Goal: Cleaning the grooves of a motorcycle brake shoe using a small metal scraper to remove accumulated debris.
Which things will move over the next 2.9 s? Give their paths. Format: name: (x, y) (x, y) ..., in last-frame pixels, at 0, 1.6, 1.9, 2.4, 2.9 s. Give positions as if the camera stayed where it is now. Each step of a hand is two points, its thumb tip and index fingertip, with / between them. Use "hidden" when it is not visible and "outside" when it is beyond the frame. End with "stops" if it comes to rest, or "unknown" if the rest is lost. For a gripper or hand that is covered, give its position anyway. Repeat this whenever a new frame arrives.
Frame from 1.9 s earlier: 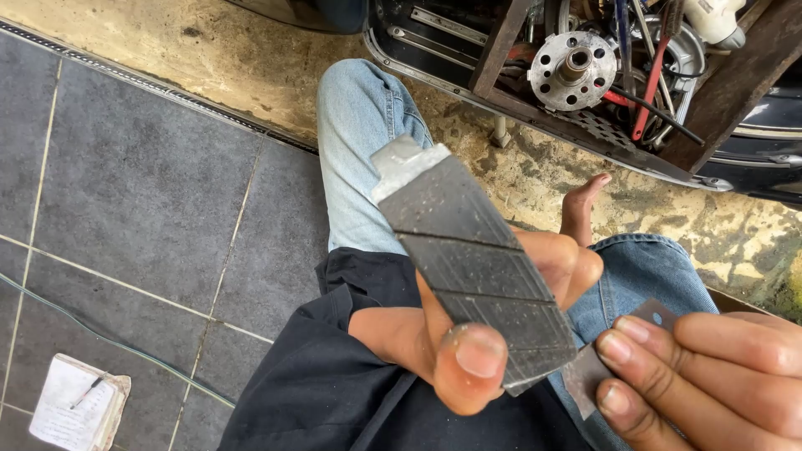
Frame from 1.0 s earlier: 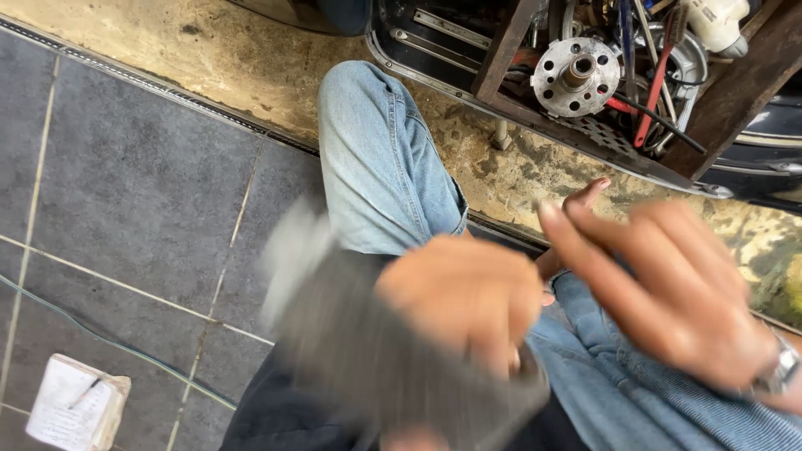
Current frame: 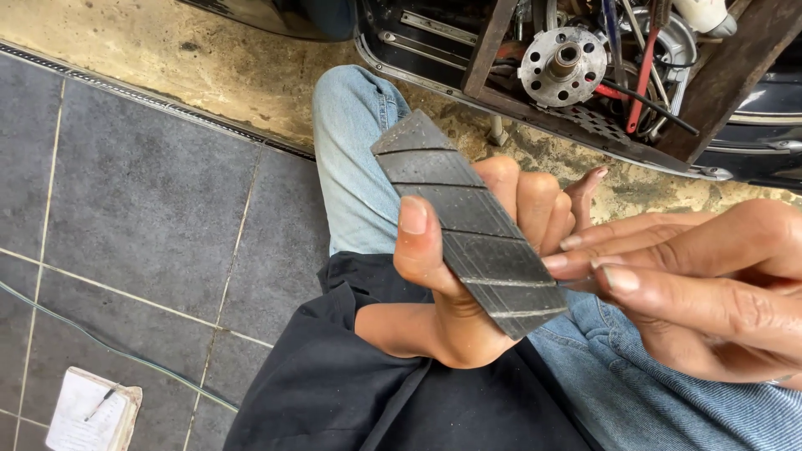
grooved brake shoe: (466, 223) (454, 234) (459, 229) (470, 190) (446, 174)
small flat metal scraper: (583, 284) (574, 293) (567, 289) (558, 275) (639, 283)
left hand: (408, 212)/(494, 247) (418, 248)/(476, 278) (438, 240)/(483, 274) (479, 220)/(501, 184) (430, 197)/(444, 211)
right hand: (629, 280)/(615, 293) (595, 313)/(582, 309) (574, 305)/(573, 300) (588, 303)/(565, 290) (645, 274)/(636, 242)

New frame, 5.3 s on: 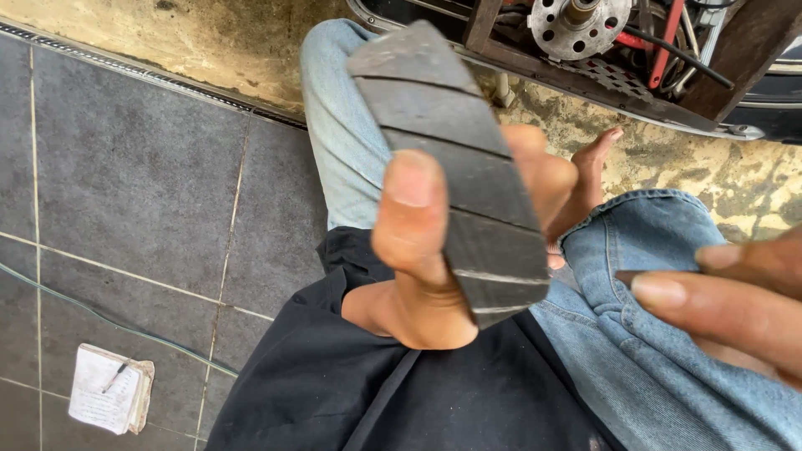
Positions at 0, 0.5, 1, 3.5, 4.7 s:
grooved brake shoe: (461, 169) (522, 176) (471, 175) (453, 223) (440, 171)
small flat metal scraper: (637, 277) hidden hidden (628, 293) (663, 241)
left hand: (437, 214)/(493, 168) (494, 241)/(507, 184) (467, 240)/(466, 196) (369, 303)/(451, 279) (434, 237)/(436, 211)

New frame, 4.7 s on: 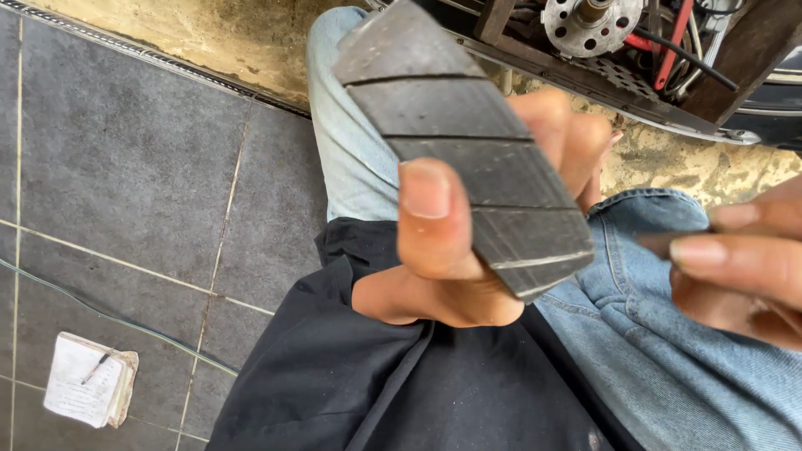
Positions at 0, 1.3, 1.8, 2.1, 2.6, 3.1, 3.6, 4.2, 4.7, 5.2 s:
grooved brake shoe: (470, 157) (489, 187) (488, 201) (494, 223) (458, 200) (420, 151) (423, 157) (363, 158) (403, 165) (394, 174)
small flat metal scraper: (670, 242) (675, 250) (771, 240) hidden hidden hidden hidden hidden hidden hidden
red-handled wire brush: (674, 38) (674, 38) (674, 38) (674, 38) (674, 38) (702, 33) hidden (616, 213) (607, 252) (542, 276)
left hand: (458, 225)/(466, 198) (433, 236)/(449, 236) (470, 239)/(476, 261) (487, 166)/(503, 234) (403, 187)/(503, 246) (346, 134)/(441, 181) (363, 144)/(457, 182) (271, 145)/(403, 181) (316, 155)/(434, 201) (311, 176)/(426, 223)
right hand: (670, 266)/(692, 247) (683, 269)/(680, 262) (780, 169)/(799, 179) unknown

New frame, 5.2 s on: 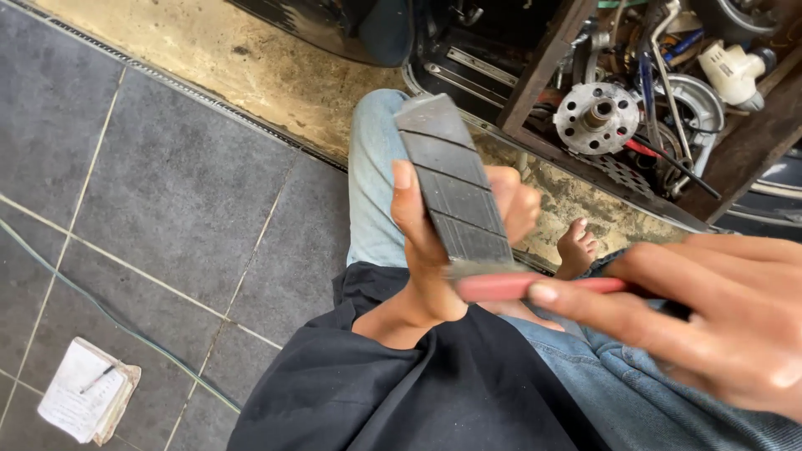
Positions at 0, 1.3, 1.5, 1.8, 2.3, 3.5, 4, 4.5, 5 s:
grooved brake shoe: (454, 188) (524, 207) (540, 210) (555, 212) (552, 219) (521, 236) (519, 222) stops
red-handled wire brush: (558, 287) (643, 282) (644, 281) (650, 285) (649, 286) (641, 298) (644, 280) (643, 271) (644, 266)
left hand: (397, 176)/(467, 233) (458, 148)/(513, 238) (477, 172)/(560, 216) (492, 185)/(605, 203) (494, 198)/(600, 207) (459, 212)/(520, 289) (454, 178)/(520, 244) (461, 159)/(509, 233) (465, 136)/(508, 227)
right hand: (605, 322)/(538, 290) (667, 305)/(643, 283) (666, 305)/(639, 283) (668, 311)/(642, 288) (667, 316)/(642, 287) (657, 315)/(631, 293) (667, 303)/(639, 275) (658, 298)/(633, 271) (663, 294)/(638, 264)

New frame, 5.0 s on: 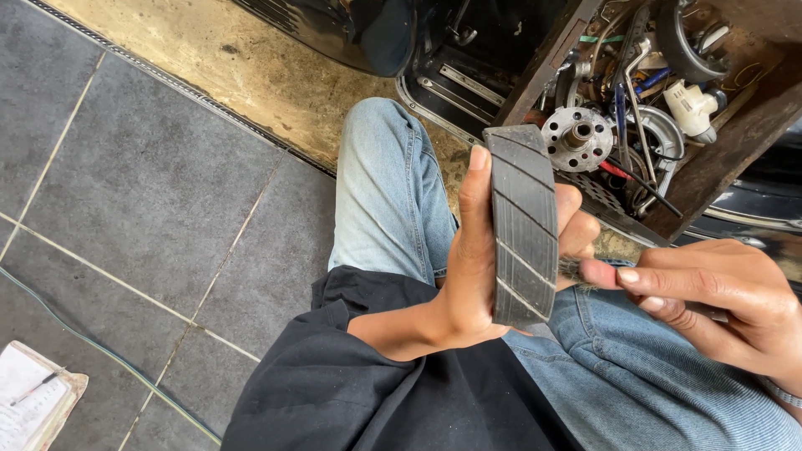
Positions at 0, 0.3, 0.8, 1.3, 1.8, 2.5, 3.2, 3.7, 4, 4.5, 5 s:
grooved brake shoe: (524, 228) (530, 233) (580, 262) (596, 284) (596, 282) (605, 282) (571, 260) (570, 263) (570, 263) (581, 262) (574, 259)
red-handled wire brush: (629, 281) (633, 288) (648, 328) (665, 344) (662, 339) (673, 340) (677, 336) (681, 333) (683, 330) (682, 326) (677, 324)
left hand: (478, 151)/(512, 238) (507, 142)/(527, 235) (543, 228)/(604, 297) (566, 270)/(625, 323) (563, 262)/(625, 318) (567, 256)/(630, 321) (557, 176)/(543, 283) (555, 178)/(545, 284) (554, 178)/(547, 284) (553, 195)/(580, 270) (555, 193)/(566, 283)
right hand: (641, 310)/(620, 281) (645, 315)/(622, 290) (660, 341)/(633, 319) (669, 350)/(632, 330) (668, 344)/(631, 323) (672, 350)/(633, 323) (678, 347)/(638, 317) (682, 343)/(642, 317) (685, 342)/(643, 313) (690, 340)/(650, 312) (691, 340)/(650, 312)

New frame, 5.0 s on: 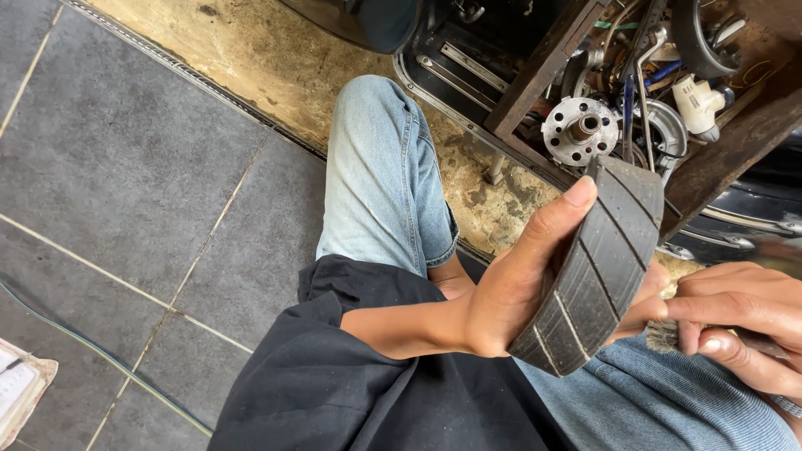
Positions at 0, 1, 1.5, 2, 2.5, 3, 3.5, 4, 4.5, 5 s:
grooved brake shoe: (601, 266) (634, 268) (647, 300) (743, 391) (737, 427) outside outside outside outside outside
red-handled wire brush: (704, 336) (688, 80) (736, 101) stops
left hand: (585, 193)/(590, 290) (599, 206)/(669, 272) (613, 275)/(648, 356) (692, 403)/(764, 425) outside outside outside/(796, 301) outside outside/(791, 148) outside/(767, 144)
right hand: (699, 343)/(658, 314) (669, 116)/(714, 69) (628, 119)/(639, 95) (797, 68)/(786, 58) outside outside outside outside outside outside

